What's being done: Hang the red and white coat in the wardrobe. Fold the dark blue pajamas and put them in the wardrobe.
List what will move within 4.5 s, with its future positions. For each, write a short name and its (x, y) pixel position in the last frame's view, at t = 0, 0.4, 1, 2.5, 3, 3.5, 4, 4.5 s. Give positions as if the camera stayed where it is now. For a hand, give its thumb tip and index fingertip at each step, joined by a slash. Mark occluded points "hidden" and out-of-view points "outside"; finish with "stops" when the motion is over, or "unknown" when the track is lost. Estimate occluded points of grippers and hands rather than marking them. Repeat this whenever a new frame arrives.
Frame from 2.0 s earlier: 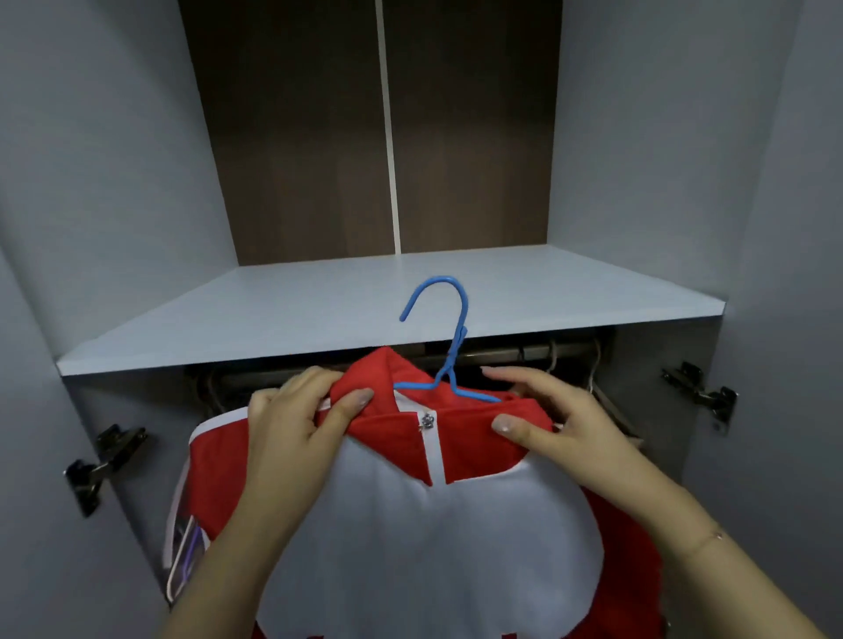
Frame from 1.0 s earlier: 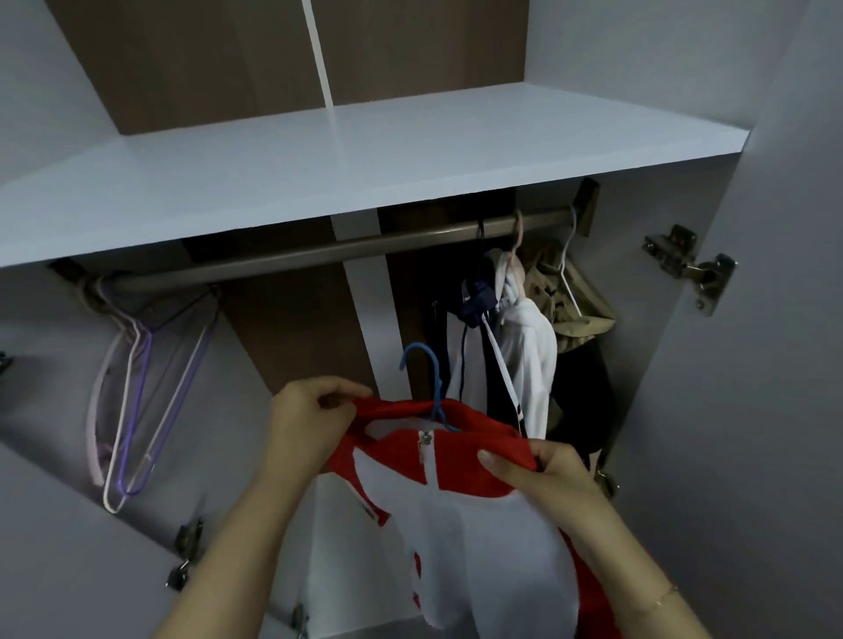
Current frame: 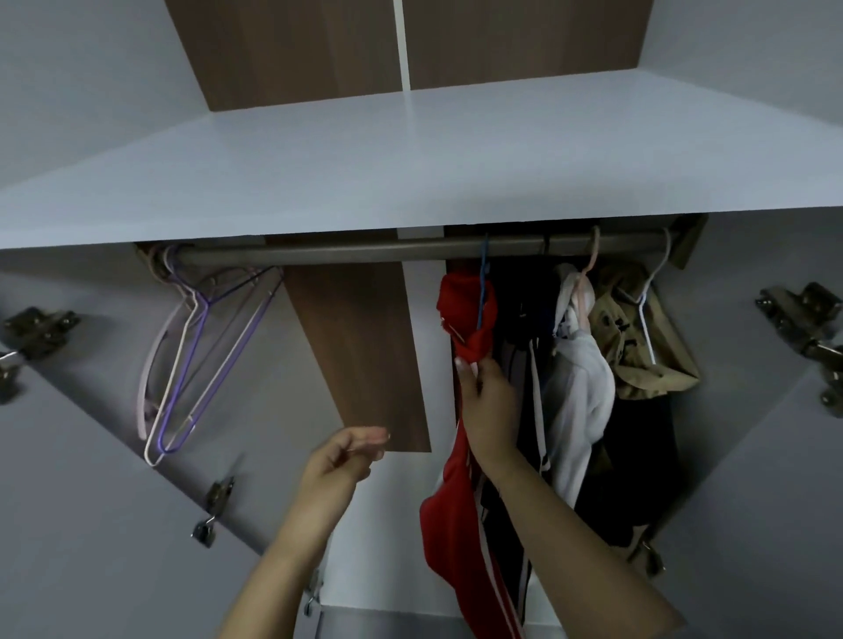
red and white coat on blue hanger: (466, 455) (466, 446) (425, 433) hidden hidden hidden hidden hidden
left hand: (359, 453)/(387, 435) (412, 432)/(437, 418) (430, 488)/(444, 474) unknown
right hand: (459, 359)/(457, 373) (482, 412)/(486, 438) (526, 577)/(504, 537) unknown

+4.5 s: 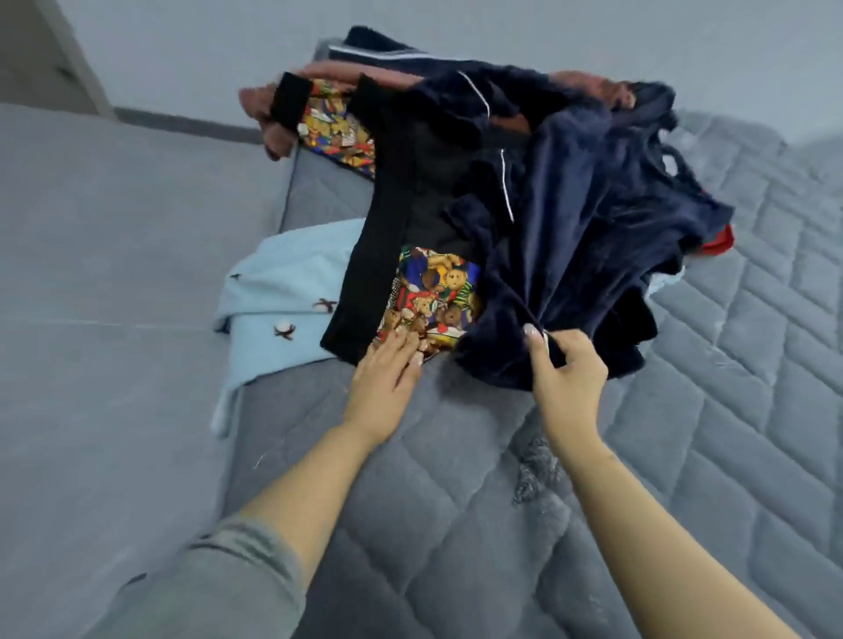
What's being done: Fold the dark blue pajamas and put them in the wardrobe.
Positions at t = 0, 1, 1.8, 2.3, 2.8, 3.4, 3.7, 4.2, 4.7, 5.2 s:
dark blue velvet pajama top: (580, 224) (542, 526) (472, 439) (425, 542) outside outside outside outside outside hidden
left hand: (419, 355)/(420, 328) outside (399, 455)/(415, 428) (368, 526)/(352, 478) (629, 498)/(666, 445) outside unknown
right hand: (528, 326)/(535, 356) (641, 607)/(623, 563) (555, 521)/(565, 500) (570, 622)/(593, 561) (841, 597)/(764, 543) unknown

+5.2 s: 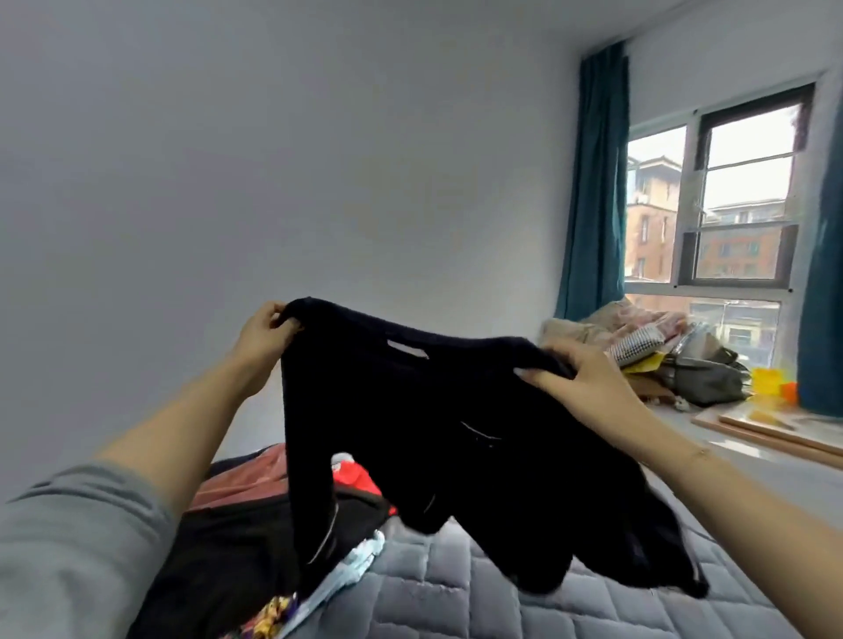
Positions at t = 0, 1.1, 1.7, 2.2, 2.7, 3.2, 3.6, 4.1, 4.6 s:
dark blue velvet pajama top: (454, 435) outside outside outside outside outside outside outside outside
left hand: (301, 315)/(302, 314) outside outside outside outside outside outside outside outside
right hand: (519, 367)/(523, 365) outside outside outside outside outside outside outside outside

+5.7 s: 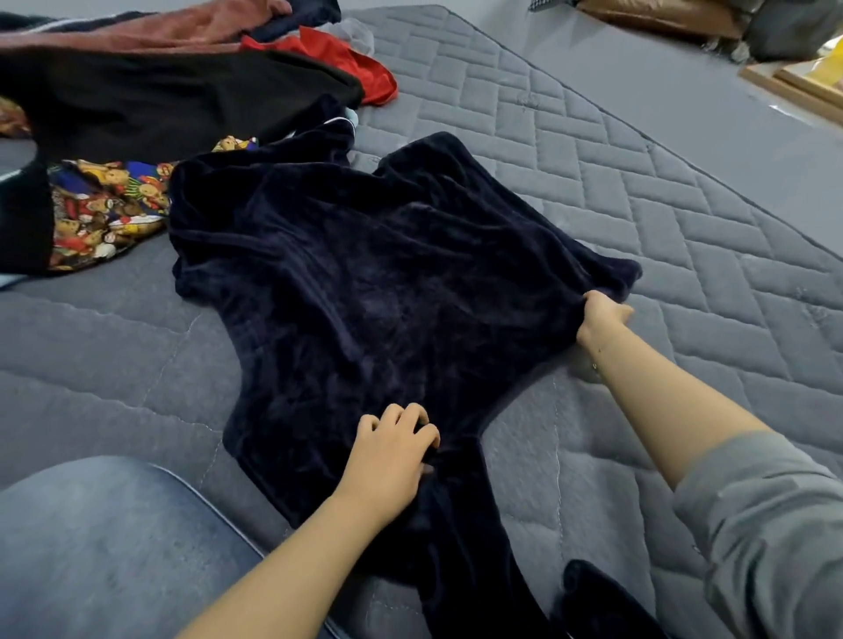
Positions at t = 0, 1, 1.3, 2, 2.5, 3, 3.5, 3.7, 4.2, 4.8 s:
dark blue velvet pajama top: (389, 303) (342, 257) (338, 258) (342, 268) (376, 280) (428, 335) (432, 357) (418, 331) (411, 320) (389, 324)
left hand: (433, 448)/(440, 428) (331, 444)/(276, 366) (260, 391)/(257, 398) (246, 395)/(246, 411) (232, 410)/(226, 412) (313, 462)/(313, 466) (330, 380)/(338, 379) (314, 358)/(287, 350) (315, 362)/(283, 347) (318, 358)/(310, 360)
right hand: (581, 295)/(604, 304) (447, 336)/(444, 348) (403, 340)/(417, 339) (506, 241)/(482, 251) (550, 287)/(565, 295) (554, 407)/(541, 411) (555, 384)/(530, 389) (555, 216)/(533, 212) (486, 262)/(483, 261) (444, 210)/(439, 223)

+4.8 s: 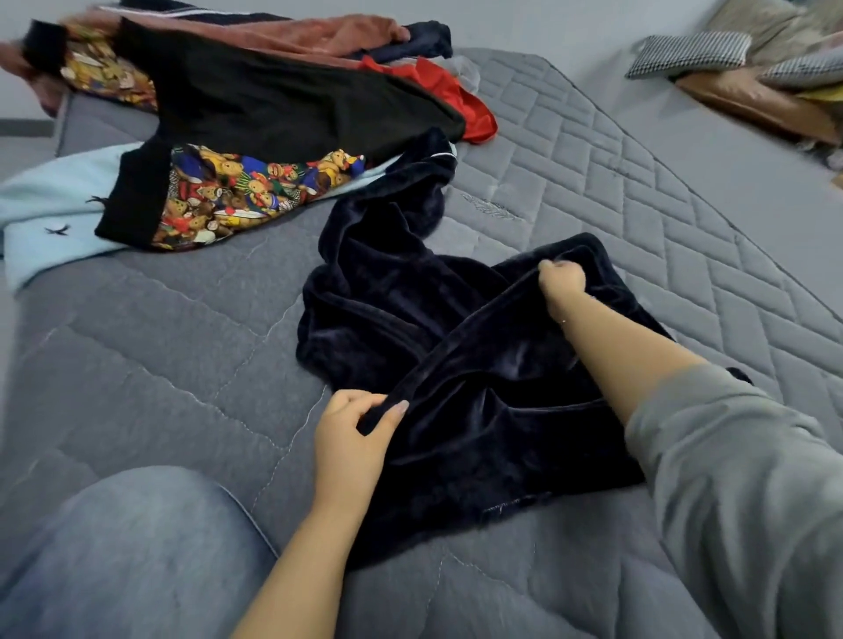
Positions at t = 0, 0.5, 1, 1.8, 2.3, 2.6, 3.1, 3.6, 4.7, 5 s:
dark blue velvet pajama top: (481, 382) (494, 381) (505, 385) (498, 379) (508, 367) (499, 362) (513, 353) (546, 365) (515, 330) (513, 353)
left hand: (406, 403)/(397, 403) (505, 535)/(482, 535) (457, 456)/(453, 456) (462, 499)/(488, 424) (462, 492)/(524, 456) (546, 491)/(560, 449) (737, 397)/(738, 346) (780, 427)/(739, 402) (733, 352)/(728, 349) (715, 371)/(734, 332)
right hand: (541, 268)/(532, 279) (699, 419)/(702, 410) (770, 358)/(769, 369) (741, 428)/(751, 452) (745, 415)/(767, 417) (761, 464)/(779, 450) (773, 433)/(764, 428) (772, 449)/(776, 436) (812, 446)/(756, 418) (806, 444)/(752, 420)

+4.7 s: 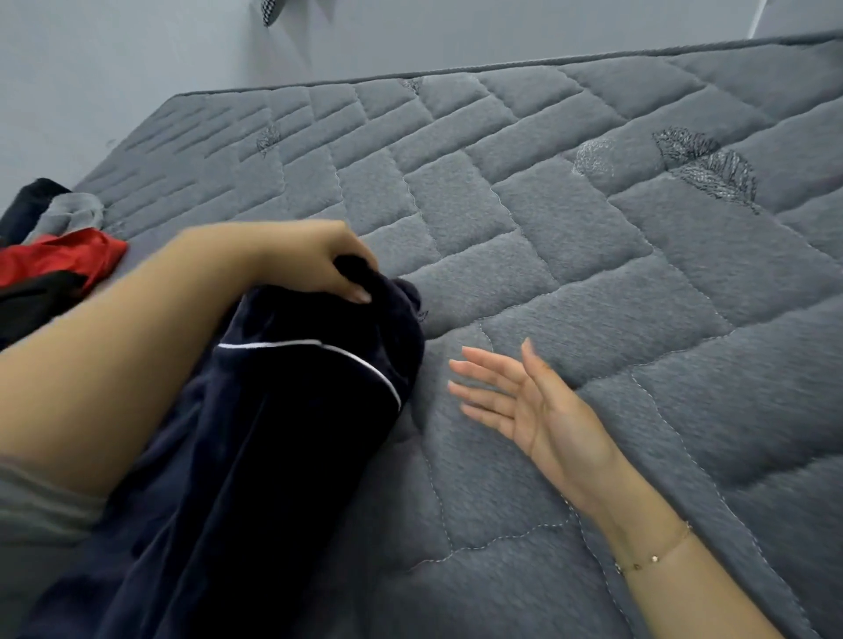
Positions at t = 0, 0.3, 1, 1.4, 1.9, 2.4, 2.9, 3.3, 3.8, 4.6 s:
dark blue velvet pajama top: (224, 461) (255, 476) (240, 493) (245, 493) (184, 520) (184, 520) (184, 520) (194, 555) (201, 565) (318, 476)
left hand: (367, 305)/(376, 294) (395, 327)/(382, 257) (431, 306)/(415, 316) (432, 371)/(415, 350) (384, 319)/(360, 267) (300, 548)/(279, 472) outside outside outside outside/(16, 636)
right hand: (520, 346)/(458, 355) (513, 350)/(459, 360) (494, 360)/(433, 380) (499, 367)/(434, 372) (463, 389)/(453, 347) (396, 448)/(389, 390) outside/(120, 584) (148, 589)/(163, 514) outside (153, 390)/(157, 374)

